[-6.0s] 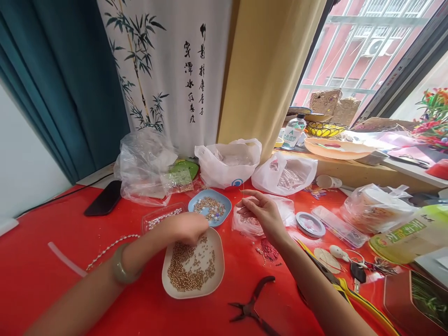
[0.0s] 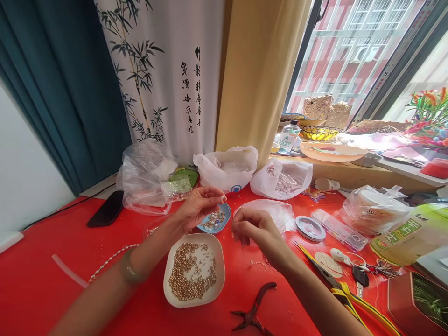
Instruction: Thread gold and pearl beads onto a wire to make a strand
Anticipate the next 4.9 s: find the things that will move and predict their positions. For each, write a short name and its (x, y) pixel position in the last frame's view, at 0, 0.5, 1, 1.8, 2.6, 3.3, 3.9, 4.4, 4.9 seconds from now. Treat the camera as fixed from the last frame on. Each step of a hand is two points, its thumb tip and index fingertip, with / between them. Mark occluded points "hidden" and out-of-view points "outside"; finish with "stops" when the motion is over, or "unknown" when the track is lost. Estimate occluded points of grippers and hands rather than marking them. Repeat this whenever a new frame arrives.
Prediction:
left hand: (225, 199)/(221, 195) (225, 201)/(222, 196) (223, 201)/(224, 190) (233, 210)/(234, 206) (225, 215)/(225, 215) (208, 246)/(209, 255) (219, 236)/(223, 238) (223, 206)/(222, 204) (224, 204)/(223, 204)
right hand: (238, 228)/(237, 234) (237, 227)/(237, 233) (231, 214)/(230, 224) (231, 214)/(229, 222) (233, 218)/(232, 221) (237, 212)/(236, 216) (238, 210)/(237, 216) (234, 223)/(234, 231) (232, 227)/(232, 235)

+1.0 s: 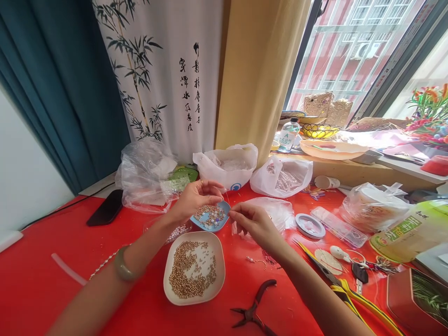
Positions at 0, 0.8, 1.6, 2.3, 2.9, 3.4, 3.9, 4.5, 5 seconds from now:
left hand: (222, 199)/(223, 188) (233, 208)/(234, 204) (225, 213)/(224, 212) (208, 244)/(209, 253) (219, 234)/(223, 235) (223, 204)/(221, 202) stops
right hand: (230, 212)/(230, 222) (231, 212)/(229, 220) (233, 215)/(231, 219) (237, 210)/(236, 214) (238, 207)/(237, 213) (234, 221)/(234, 229) (232, 225)/(232, 233) stops

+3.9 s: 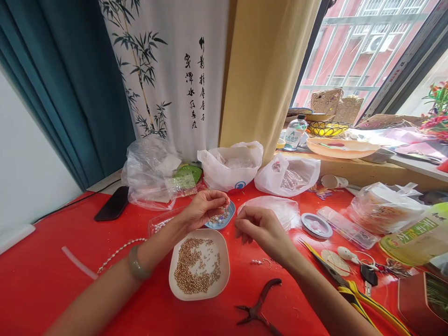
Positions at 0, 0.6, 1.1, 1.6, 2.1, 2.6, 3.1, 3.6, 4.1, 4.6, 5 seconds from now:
thin wire strung with beads: (256, 262) (256, 262) (257, 261) (257, 261) (265, 262) (274, 268) (283, 274) (281, 274) (271, 271) (262, 262) (261, 260)
small black flip phone with timer display: hidden hidden hidden hidden hidden outside outside outside (374, 192) (247, 173) (248, 175)
left hand: (230, 200)/(228, 200) (230, 201)/(227, 199) (229, 201)/(227, 198) (230, 203)/(228, 197) (234, 210)/(232, 212) (236, 218)/(232, 216) (249, 222)/(241, 219) (245, 221)/(239, 217) (242, 217)/(238, 217) (236, 208)/(233, 211) (231, 205)/(229, 207)
right hand: (238, 224)/(238, 232) (238, 224)/(237, 231) (239, 223)/(237, 230) (236, 221)/(235, 229) (232, 217)/(229, 216) outside outside outside (347, 211)/(382, 192) (245, 181)/(250, 179) (248, 183)/(254, 181)

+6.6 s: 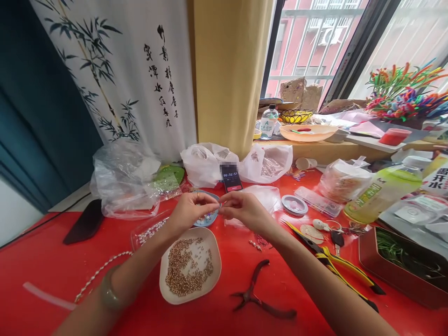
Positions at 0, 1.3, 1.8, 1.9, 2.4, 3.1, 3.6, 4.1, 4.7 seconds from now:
thin wire strung with beads: (255, 245) (256, 247) (255, 248) (255, 248) (256, 249) (226, 225) (225, 227) stops
left hand: (219, 206)/(218, 207) (185, 215)/(190, 218) (168, 219)/(174, 219) (168, 218)/(174, 219) (172, 217)/(177, 221) (212, 217)/(212, 213) (215, 222)/(214, 219) (213, 220)/(213, 216) (216, 224)/(214, 221)
right hand: (219, 212)/(216, 205) (244, 204)/(246, 208) (244, 204)/(246, 208) (244, 204)/(246, 208) (237, 214)/(239, 217) (228, 227)/(226, 231) (227, 229)/(224, 233) (229, 232)/(225, 235) (228, 233)/(224, 236)

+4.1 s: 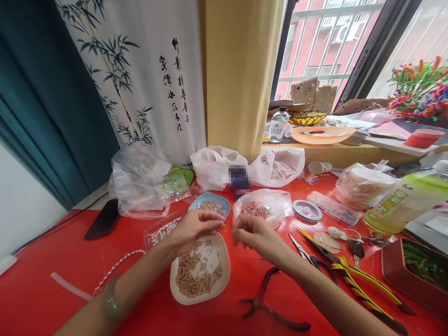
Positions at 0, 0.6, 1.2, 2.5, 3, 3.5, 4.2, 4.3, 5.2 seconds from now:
thin wire strung with beads: (233, 231) (233, 232) (228, 233) (239, 234) (245, 243) (253, 244) (224, 234) stops
left hand: (223, 223)/(223, 219) (226, 228)/(224, 224) (227, 228)/(229, 230) (183, 187)/(183, 185) (202, 201)/(201, 200) (203, 245)/(203, 248) (221, 227)/(220, 231) (220, 227)/(219, 231) (224, 233)/(225, 235)
right hand: (239, 236)/(235, 239) (237, 237)/(234, 240) (223, 236)/(222, 236) (241, 226)/(236, 236) (249, 220)/(243, 225) (249, 218)/(244, 221) (224, 238)/(219, 236) (225, 240)/(222, 241) (225, 238)/(225, 245)

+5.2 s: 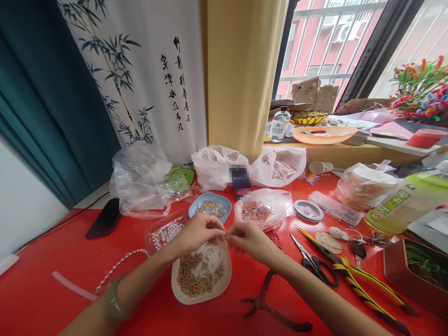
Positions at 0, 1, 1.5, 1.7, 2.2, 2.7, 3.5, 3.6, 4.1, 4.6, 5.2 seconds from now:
thin wire strung with beads: (227, 235) (262, 250) (256, 253) (256, 252) (256, 249) (255, 250) (229, 223) (229, 223) (229, 224) (225, 223) (225, 223)
left hand: (226, 233)/(226, 235) (223, 227)/(224, 231) (219, 216)/(221, 221) (214, 216)/(215, 220) (210, 243)/(216, 250) (219, 229)/(220, 229) (218, 215)/(217, 212) (219, 215)/(217, 212) (220, 216)/(220, 213) (221, 216)/(219, 214) (223, 220)/(223, 218)
right hand: (226, 238)/(226, 245) (251, 208)/(253, 208) (220, 227)/(216, 226) (228, 225)/(227, 229) (232, 221)/(231, 224) (227, 225)/(223, 224) (232, 228)/(232, 234) (233, 227)/(232, 234) (232, 228)/(232, 234) (225, 223)/(225, 232) (225, 225)/(222, 230)

